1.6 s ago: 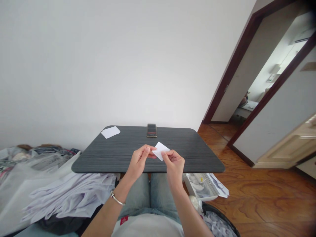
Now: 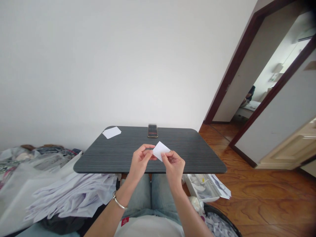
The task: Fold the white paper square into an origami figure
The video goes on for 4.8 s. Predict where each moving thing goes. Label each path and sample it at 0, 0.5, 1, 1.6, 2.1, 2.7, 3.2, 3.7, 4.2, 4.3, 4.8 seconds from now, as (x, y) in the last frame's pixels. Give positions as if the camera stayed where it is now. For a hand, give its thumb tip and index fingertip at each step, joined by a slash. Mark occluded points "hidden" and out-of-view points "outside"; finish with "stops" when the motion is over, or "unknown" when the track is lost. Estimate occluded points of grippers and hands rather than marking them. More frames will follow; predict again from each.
left hand: (155, 151)/(155, 148) (153, 148)/(155, 143) (153, 152)/(153, 149) (152, 150)/(154, 148) (155, 153)/(154, 149) (154, 153)/(155, 149) (155, 153)/(157, 150) (156, 153)/(158, 151) (156, 152)/(156, 147) (155, 152)/(156, 147) (153, 151)/(152, 141)
right hand: (162, 153)/(163, 157) (161, 151)/(163, 155) (157, 152)/(160, 156) (158, 152)/(161, 156) (158, 152)/(161, 156) (159, 152)/(160, 154) (159, 153)/(159, 155) (159, 152)/(160, 155) (160, 152)/(167, 148) (160, 152)/(167, 147) (159, 152)/(160, 146)

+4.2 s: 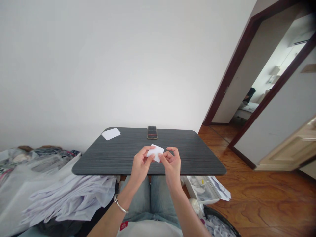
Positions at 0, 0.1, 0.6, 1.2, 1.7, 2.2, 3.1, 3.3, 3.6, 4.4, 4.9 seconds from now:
folded white paper square: (156, 153) (156, 153) (156, 153) (155, 156) stops
left hand: (156, 154)/(156, 149) (155, 154)/(156, 148) (153, 153)/(152, 142) (155, 156)/(156, 153) (155, 157)/(159, 155) (153, 155)/(158, 154) (157, 159)/(155, 159) (157, 157)/(154, 158) stops
right hand: (160, 154)/(167, 150) (160, 154)/(167, 149) (159, 153)/(160, 148) (158, 154)/(159, 156) (160, 155)/(159, 156) (163, 155)/(163, 158) (162, 157)/(162, 162) (162, 157)/(161, 162) (162, 152)/(160, 157) stops

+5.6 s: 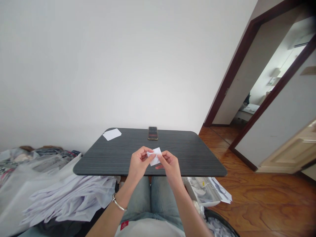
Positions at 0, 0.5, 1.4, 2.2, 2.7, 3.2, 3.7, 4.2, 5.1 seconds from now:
left hand: (156, 155)/(154, 154) (155, 154)/(154, 151) (154, 153)/(154, 159) (156, 154)/(154, 161) (155, 156)/(155, 161) (156, 155)/(155, 159) (156, 156)/(159, 161) (157, 165)/(159, 158) (155, 154)/(152, 155)
right hand: (158, 154)/(158, 158) (158, 153)/(159, 158) (158, 154)/(159, 159) (156, 155)/(159, 161) (158, 156)/(160, 162) (156, 155)/(158, 161) (159, 154)/(160, 162) (159, 154)/(161, 162) (160, 157)/(165, 153)

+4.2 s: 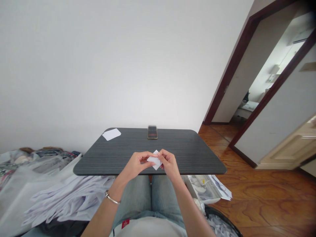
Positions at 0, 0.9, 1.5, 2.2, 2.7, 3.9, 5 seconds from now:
left hand: (156, 164)/(158, 157) (154, 153)/(151, 154) (157, 155)/(154, 151) (156, 154)/(153, 154) (157, 155)/(155, 153) (158, 158)/(156, 156) (159, 160)/(155, 157)
right hand: (158, 153)/(160, 161) (159, 156)/(163, 152) (158, 157)/(163, 155) (158, 157)/(161, 164) (161, 156)/(161, 152) (160, 156)/(161, 159) (159, 156)/(163, 158)

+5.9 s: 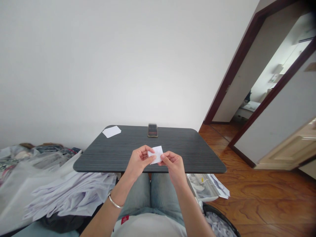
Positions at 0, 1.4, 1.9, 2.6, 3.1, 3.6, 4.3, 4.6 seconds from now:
left hand: (158, 157)/(154, 154) (160, 158)/(156, 154) (159, 160)/(157, 152) (157, 161)/(158, 150) (158, 156)/(157, 151) (157, 160)/(159, 152) (157, 158)/(154, 141) (157, 157)/(158, 149)

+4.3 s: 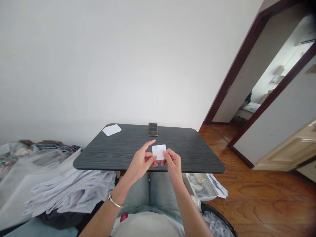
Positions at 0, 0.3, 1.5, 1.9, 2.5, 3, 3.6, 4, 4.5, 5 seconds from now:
left hand: (158, 157)/(156, 140) (159, 156)/(159, 148) (160, 155)/(156, 162) (160, 157)/(157, 163) (156, 151)/(156, 159) (159, 156)/(155, 161) (162, 153)/(157, 158) (160, 158)/(162, 156) (155, 153)/(155, 154) (155, 155)/(157, 154)
right hand: (164, 150)/(164, 161) (163, 151)/(164, 158) (166, 151)/(165, 159) (166, 151)/(166, 159) (166, 150)/(166, 158) (166, 151)/(166, 158) (163, 152)/(164, 160) (165, 151)/(165, 158) (164, 151)/(165, 148) (161, 157)/(162, 157)

